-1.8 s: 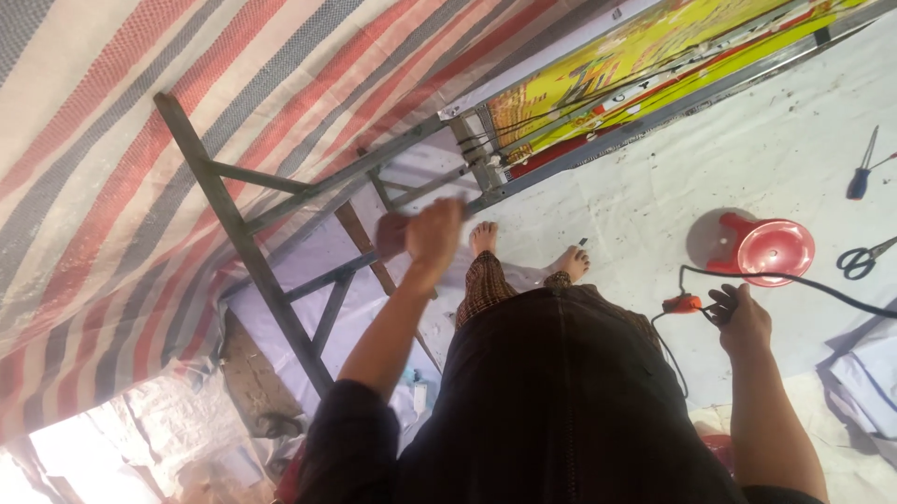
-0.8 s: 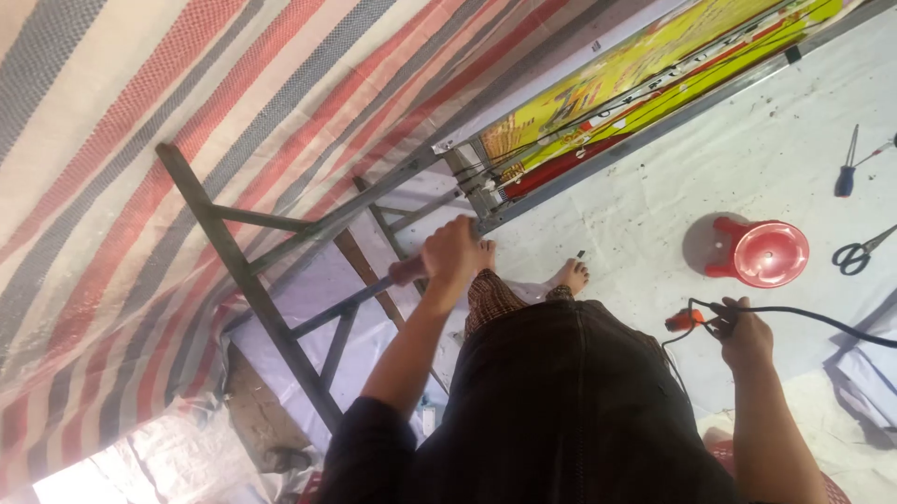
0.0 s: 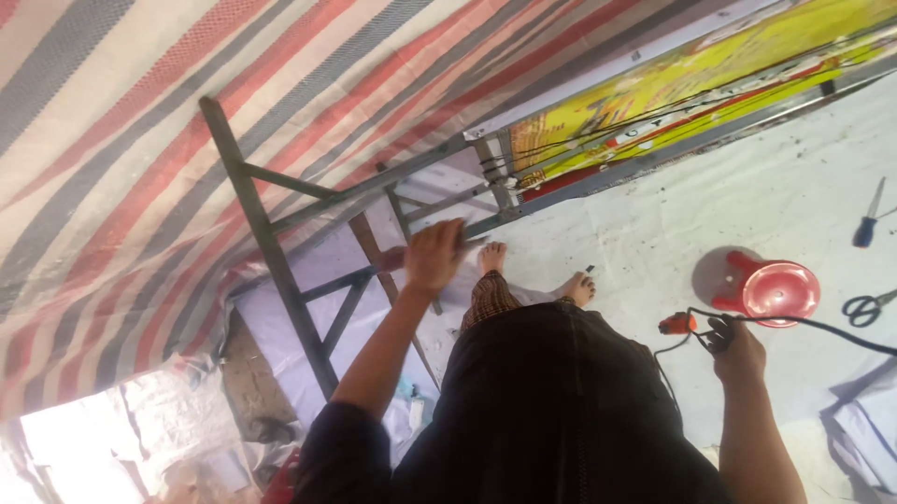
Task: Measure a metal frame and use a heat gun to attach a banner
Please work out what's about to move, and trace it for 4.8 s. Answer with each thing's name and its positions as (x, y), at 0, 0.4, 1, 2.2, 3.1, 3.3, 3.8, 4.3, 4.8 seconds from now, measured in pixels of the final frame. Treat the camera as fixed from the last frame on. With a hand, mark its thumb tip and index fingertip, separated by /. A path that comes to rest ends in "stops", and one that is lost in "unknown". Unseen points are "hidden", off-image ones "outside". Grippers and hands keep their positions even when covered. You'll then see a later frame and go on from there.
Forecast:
orange tape measure: (678, 323) (678, 331) (675, 337) (685, 355) (680, 365) (675, 344) (669, 350) (641, 370) (629, 452)
reddish-brown cloth: (395, 258) (346, 205) (420, 186) (408, 165) (463, 148) (482, 151) (414, 168) (342, 214) (420, 253)
left hand: (468, 242)/(458, 220) (311, 200)/(320, 195) (430, 205)/(412, 154) (387, 163)/(380, 157) (452, 169)/(446, 151) (471, 167)/(466, 152) (472, 156)/(468, 140) (400, 227)/(390, 182) (580, 246)/(583, 209)
right hand: (732, 316)/(723, 316) (742, 318)/(724, 317) (747, 341)/(727, 337) (744, 351)/(724, 348) (739, 358)/(719, 355) (737, 352)/(717, 349) (721, 354)/(709, 348) (700, 385)/(682, 381) (682, 468)/(665, 459)

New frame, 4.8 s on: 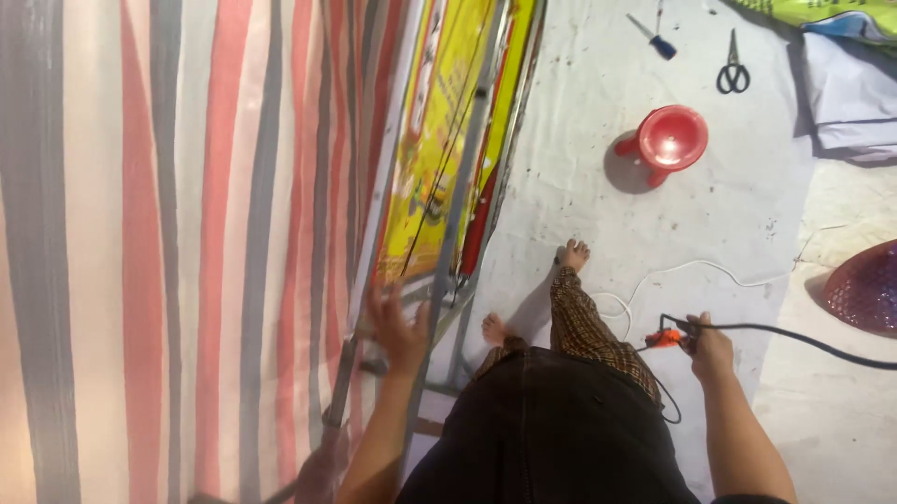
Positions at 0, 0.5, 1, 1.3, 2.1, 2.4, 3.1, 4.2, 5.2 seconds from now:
orange tape measure: (664, 337) (701, 285) (705, 267) (698, 306) (661, 324) (668, 307) (750, 207) (672, 216) (671, 234)
left hand: (431, 301)/(400, 280) (430, 201)/(420, 199) (456, 155)/(442, 151) (437, 143)/(434, 145) (405, 215)/(410, 216) (396, 207)/(394, 217) (503, 73)/(503, 70) outside (431, 20)/(447, 10)
right hand: (707, 308)/(692, 312) (753, 265)/(732, 272) (761, 252)/(739, 259) (751, 286)/(730, 290) (701, 305)/(683, 308) (716, 289)/(694, 294) (803, 201)/(791, 196) (728, 220)/(707, 220) (720, 255)/(702, 251)

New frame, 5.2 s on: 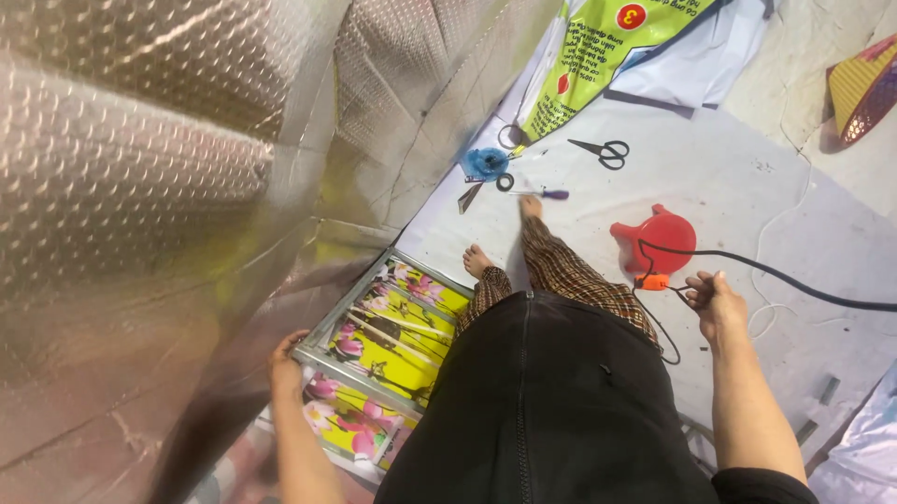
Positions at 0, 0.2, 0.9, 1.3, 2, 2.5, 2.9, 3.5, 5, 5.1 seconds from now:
orange tape measure: (653, 281) (655, 282) (644, 248) (645, 245) (662, 249) (644, 233) (662, 232) (674, 141) (567, 262) (545, 265)
left hand: (304, 351)/(307, 334) (304, 344)/(307, 326) (307, 313)/(300, 297) (305, 315)/(298, 295) (314, 303)/(307, 281) (312, 292)/(306, 270) (316, 292)/(299, 278) (537, 197)/(519, 158) (568, 258)/(556, 246) (567, 259)/(554, 246)
right hand: (722, 270)/(700, 274) (720, 266)/(699, 271) (708, 229)/(688, 235) (699, 220)/(682, 227) (714, 220)/(694, 227) (707, 206)/(689, 214) (720, 207)/(698, 215) (722, 158)/(698, 164) (600, 310)/(598, 306) (572, 305)/(547, 285)

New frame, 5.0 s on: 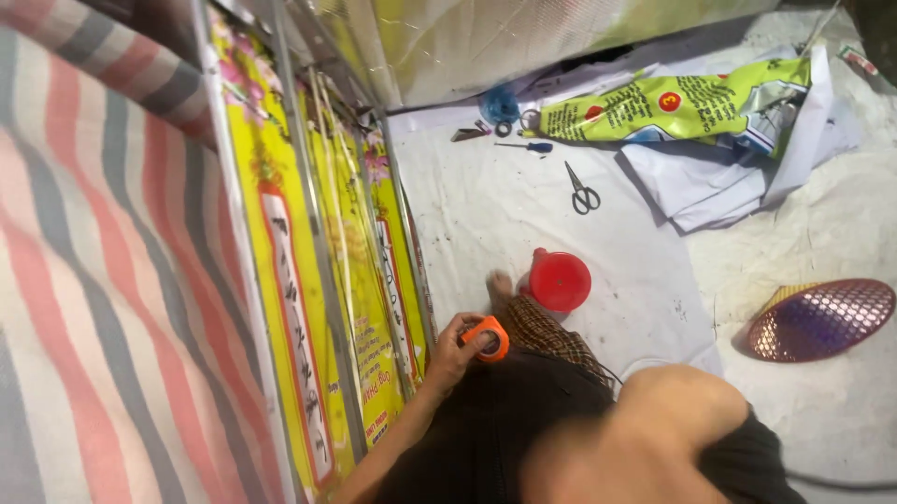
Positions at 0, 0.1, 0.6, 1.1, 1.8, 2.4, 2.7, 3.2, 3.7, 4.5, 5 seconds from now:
orange tape measure: (486, 339) (467, 329) (502, 305) (524, 288) (472, 282) (432, 298) (405, 315) (407, 325) (406, 326) (385, 329) (381, 329)
left hand: (490, 337)/(485, 319) (488, 337)/(483, 318) (486, 304)/(490, 295) (502, 294)/(505, 282) (444, 298)/(440, 282) (410, 318)/(404, 317) (392, 327)/(380, 330) (285, 317)/(280, 320) (293, 325)/(288, 323) (295, 323)/(291, 318) (291, 322)/(287, 316)
right hand: (518, 440)/(517, 433) (490, 410)/(479, 379) (498, 334)/(483, 287) (520, 315)/(499, 269) (486, 320)/(460, 281) (454, 330)/(411, 288) (424, 352)/(396, 305) (386, 352)/(383, 321) (398, 359)/(380, 315) (380, 355)/(358, 322) (374, 358)/(355, 322)

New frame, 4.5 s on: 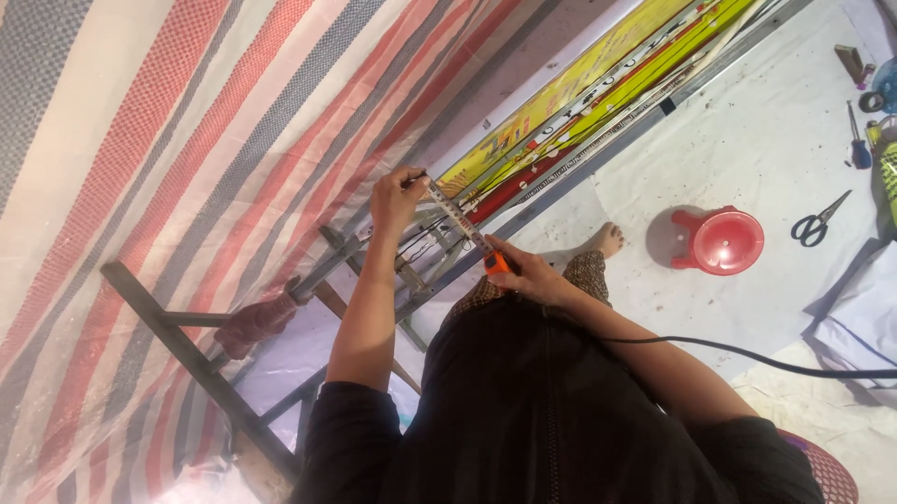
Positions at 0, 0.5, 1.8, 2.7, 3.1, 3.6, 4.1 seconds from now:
orange tape measure: (496, 265) (496, 262) (563, 226) (625, 189) (637, 189) (602, 166) (670, 125)
left hand: (428, 183)/(425, 175) (430, 179)/(428, 170) (495, 141)/(486, 135) (548, 66)/(544, 57) (551, 69)/(545, 65) (537, 70)/(531, 65) (573, 20)/(568, 11)
right hand: (486, 283)/(485, 239) (483, 282)/(483, 235) (545, 237)/(551, 199) (620, 193)/(625, 155) (631, 202)/(628, 164) (587, 181)/(590, 139) (667, 122)/(660, 95)

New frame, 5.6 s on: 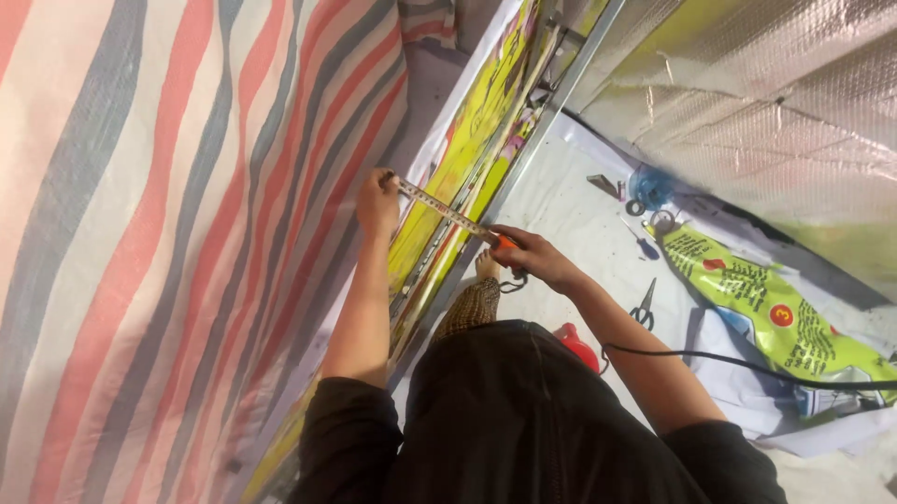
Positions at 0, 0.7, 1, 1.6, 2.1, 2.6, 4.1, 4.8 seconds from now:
orange tape measure: (505, 246) (501, 277) (503, 285) (501, 282) (557, 204) (557, 191) (744, 34) (761, 61)
left hand: (397, 181)/(391, 177) (404, 222)/(401, 214) (407, 225)/(402, 217) (406, 223)/(400, 214) (455, 131)/(448, 128) (449, 136)/(443, 132) (525, 228)/(512, 218) (545, 226)/(525, 222)
right hand: (493, 254)/(492, 231) (491, 298)/(485, 259) (490, 304)/(485, 263) (492, 299)/(485, 266) (542, 206)/(540, 183) (552, 196)/(544, 176) (747, 25)/(721, 24) (766, 51)/(736, 36)

